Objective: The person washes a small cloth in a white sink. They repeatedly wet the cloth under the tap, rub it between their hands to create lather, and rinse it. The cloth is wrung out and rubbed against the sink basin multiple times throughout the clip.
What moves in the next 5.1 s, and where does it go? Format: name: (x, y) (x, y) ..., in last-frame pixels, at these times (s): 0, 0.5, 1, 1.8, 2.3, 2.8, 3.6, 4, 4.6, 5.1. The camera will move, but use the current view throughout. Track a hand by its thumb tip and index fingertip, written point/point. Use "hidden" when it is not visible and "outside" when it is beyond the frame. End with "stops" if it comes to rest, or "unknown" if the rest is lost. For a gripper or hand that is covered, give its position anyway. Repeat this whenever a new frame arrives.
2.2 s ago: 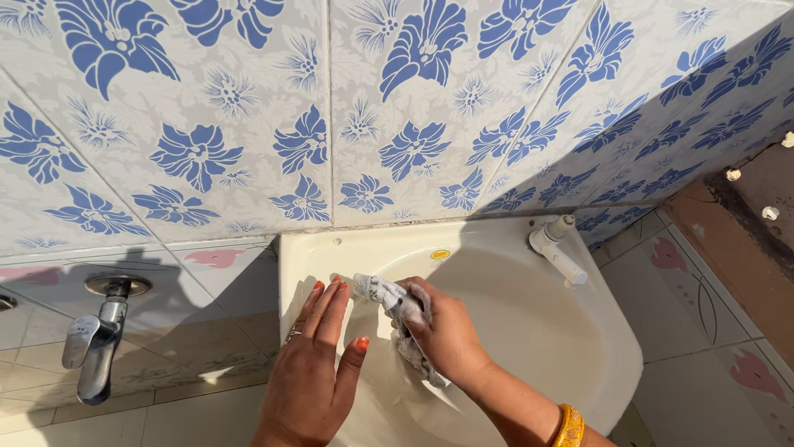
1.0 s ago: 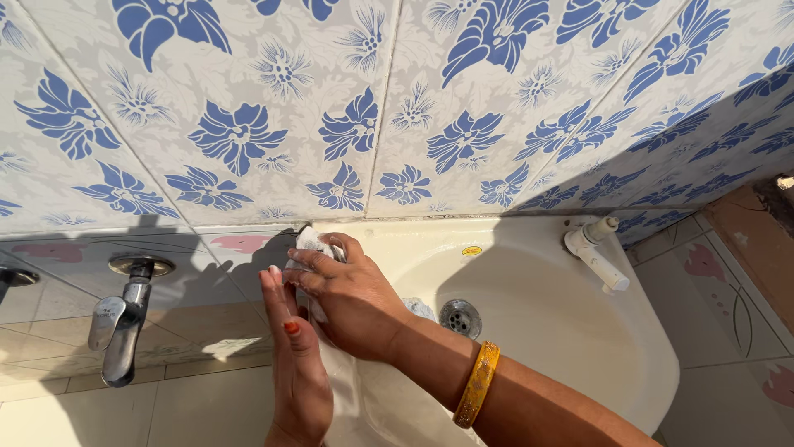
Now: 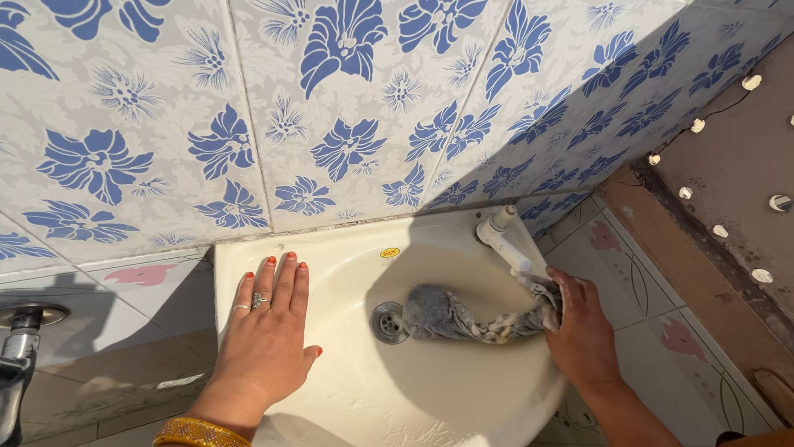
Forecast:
small grey and white cloth: (471, 318) (471, 318) (429, 338) (343, 420) (319, 422) (366, 440) (504, 370) (496, 349) (364, 432) (372, 402)
left hand: (314, 349)/(297, 268) (324, 342)/(314, 261) (300, 402)/(286, 330) (312, 395)/(306, 396) (294, 379)/(287, 379) (283, 416)/(296, 400) outside/(416, 439) outside/(418, 440) outside/(251, 404) outside/(318, 437)
right hand: (542, 311)/(547, 269) (522, 280)/(517, 250) (455, 323)/(457, 290) outside/(354, 399) outside outside (501, 393)/(539, 349) (487, 401)/(498, 350) outside outside/(403, 424)

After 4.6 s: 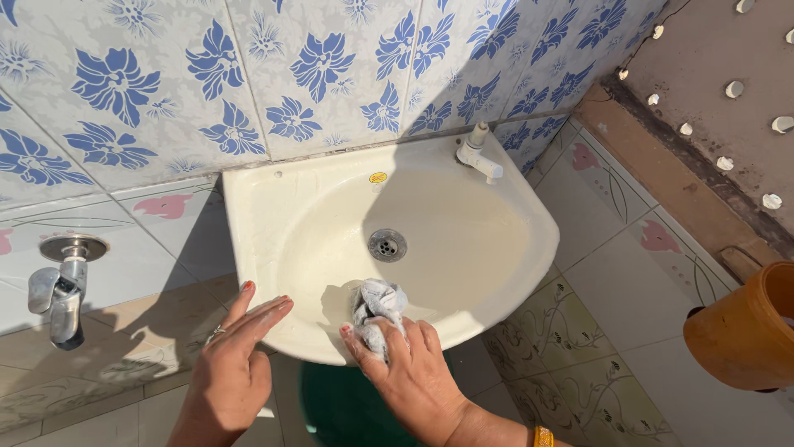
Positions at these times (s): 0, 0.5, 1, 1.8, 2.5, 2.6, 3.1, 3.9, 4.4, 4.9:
small grey and white cloth: (378, 310) (385, 297) (365, 273) (412, 287) (429, 268) (374, 309) (383, 308) (411, 260) (419, 284) (416, 308)
left hand: (254, 343)/(283, 298) (346, 320)/(340, 319) (343, 279)/(342, 280) (357, 257)/(346, 236) (358, 262)/(341, 238) (360, 268)/(344, 246) (336, 280)/(336, 267) (339, 281)/(343, 267) (353, 304)/(345, 292) (357, 295)/(351, 285)
right hand: (377, 362)/(342, 325) (417, 354)/(414, 315) (363, 326)/(350, 280) (425, 327)/(407, 263) (423, 296)/(418, 243) (381, 322)/(372, 265) (388, 315)/(394, 256) (414, 267)/(379, 230) (431, 293)/(401, 262) (429, 333)/(406, 294)

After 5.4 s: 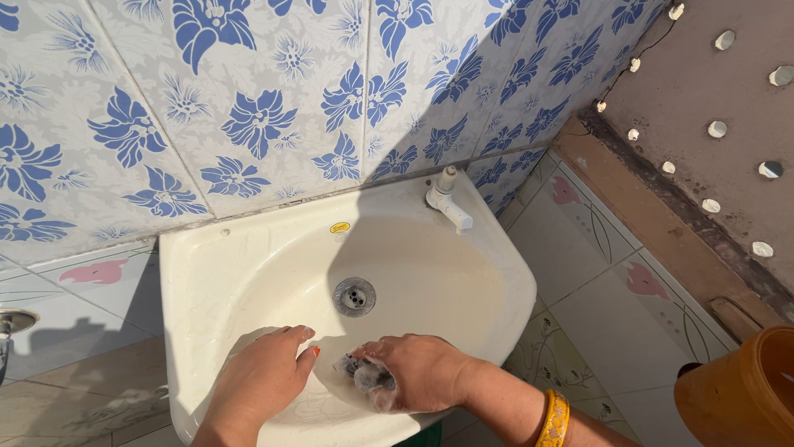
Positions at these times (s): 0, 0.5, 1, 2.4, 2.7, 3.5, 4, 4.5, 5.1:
small grey and white cloth: (370, 375) (481, 208) (477, 204) (439, 328) (434, 324) (422, 295) (420, 312) (431, 309) (333, 379)
left hand: (308, 350)/(305, 338) (311, 357)/(304, 340) (314, 361)/(308, 342) (310, 346)/(307, 335) (312, 348)/(309, 335) (313, 347)/(310, 337) (307, 346)/(306, 331) (305, 345)/(302, 319) (308, 342)/(304, 323)
right hand: (385, 403)/(363, 358) (459, 244)/(475, 173) (460, 246)/(472, 173) (365, 339)/(362, 269) (371, 330)/(349, 270) (387, 325)/(384, 270) (406, 355)/(380, 308) (398, 351)/(367, 304) (315, 390)/(332, 351)

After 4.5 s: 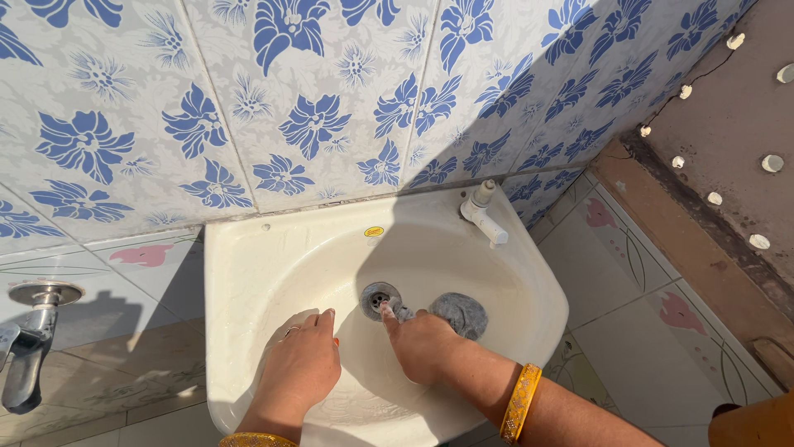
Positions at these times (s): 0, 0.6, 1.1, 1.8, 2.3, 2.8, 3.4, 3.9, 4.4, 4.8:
small grey and white cloth: (452, 315) (354, 377) (405, 391) (263, 400) (337, 265) (380, 244) (492, 270) (482, 261) (476, 290) (461, 312)
left hand: (327, 342)/(324, 316) (329, 339)/(326, 319) (324, 369)/(312, 376) (227, 333)/(235, 305) (271, 332)/(239, 290) (275, 309)/(254, 251) (452, 254)/(431, 237) (474, 221)/(468, 243) (413, 267)/(408, 280) (402, 280)/(391, 297)
right hand: (417, 355)/(388, 305) (338, 387)/(353, 349) (383, 407)/(408, 363) outside/(253, 388) (363, 248)/(343, 219) (408, 221)/(387, 204) (516, 253)/(496, 217) (505, 256)/(484, 222) (497, 249)/(494, 212) (481, 339)/(472, 306)

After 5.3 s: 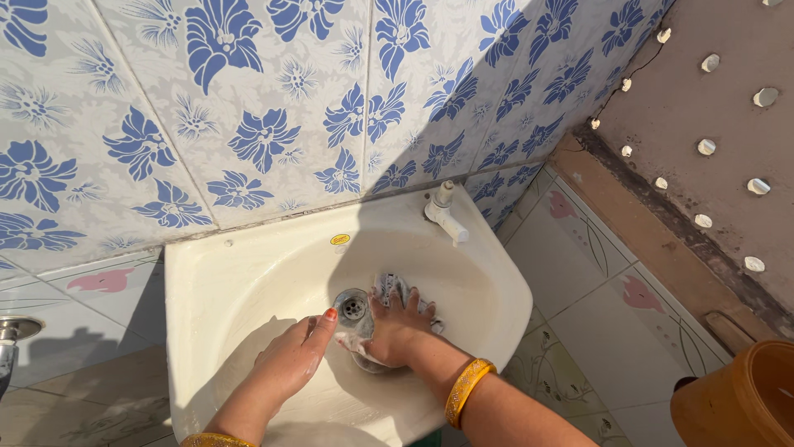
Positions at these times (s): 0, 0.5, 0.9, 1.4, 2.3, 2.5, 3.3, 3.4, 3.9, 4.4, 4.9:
small grey and white cloth: (387, 320) (389, 313) (425, 343) (420, 367) (264, 404) (238, 415) (410, 293) (390, 290) (402, 304) (404, 297) (386, 385)
left hand: (332, 316)/(321, 328) (309, 348)/(299, 336) (291, 348)/(291, 330) (284, 347)/(286, 332) (264, 334)/(268, 316) (222, 323)/(233, 308) (283, 329)/(254, 289) (285, 333)/(257, 293) (291, 334)/(270, 303) (291, 330)/(273, 306) (281, 324)/(268, 308)
right hand: (355, 344)/(371, 293) (366, 360)/(365, 313) (412, 377)/(417, 329) (410, 410)/(406, 360) (269, 440)/(279, 380) outside/(200, 422) (401, 344)/(381, 298) (378, 335)/(366, 291) (395, 349)/(390, 282) (413, 332)/(385, 279) (386, 414)/(372, 375)

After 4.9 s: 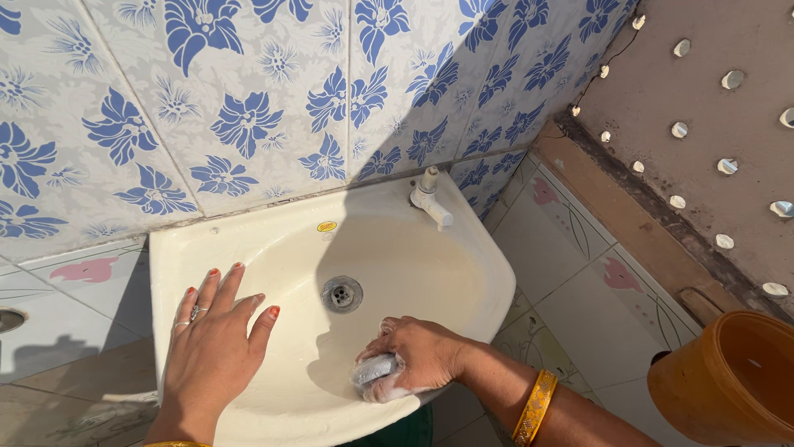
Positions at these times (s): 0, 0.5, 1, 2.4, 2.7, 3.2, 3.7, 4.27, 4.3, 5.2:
small grey and white cloth: (377, 371) (314, 408) (318, 376) (360, 337) (394, 329) (417, 342) (415, 355) (358, 282) (377, 277) (346, 377)
left hand: (273, 313)/(260, 299) (272, 312)/(258, 300) (271, 325)/(257, 303) (279, 323)/(283, 314) (272, 317)/(274, 313) (283, 327)/(284, 323) (283, 332)/(284, 327) (283, 348)/(289, 329) (282, 350)/(288, 332) (290, 345)/(289, 333)
right hand: (377, 399)/(364, 363) outside/(312, 385) (313, 404)/(318, 362) (346, 375)/(345, 336) (394, 365)/(380, 327) (409, 369)/(411, 334) (407, 383)/(403, 344) (369, 326)/(354, 292) (386, 316)/(374, 285) (346, 407)/(337, 376)

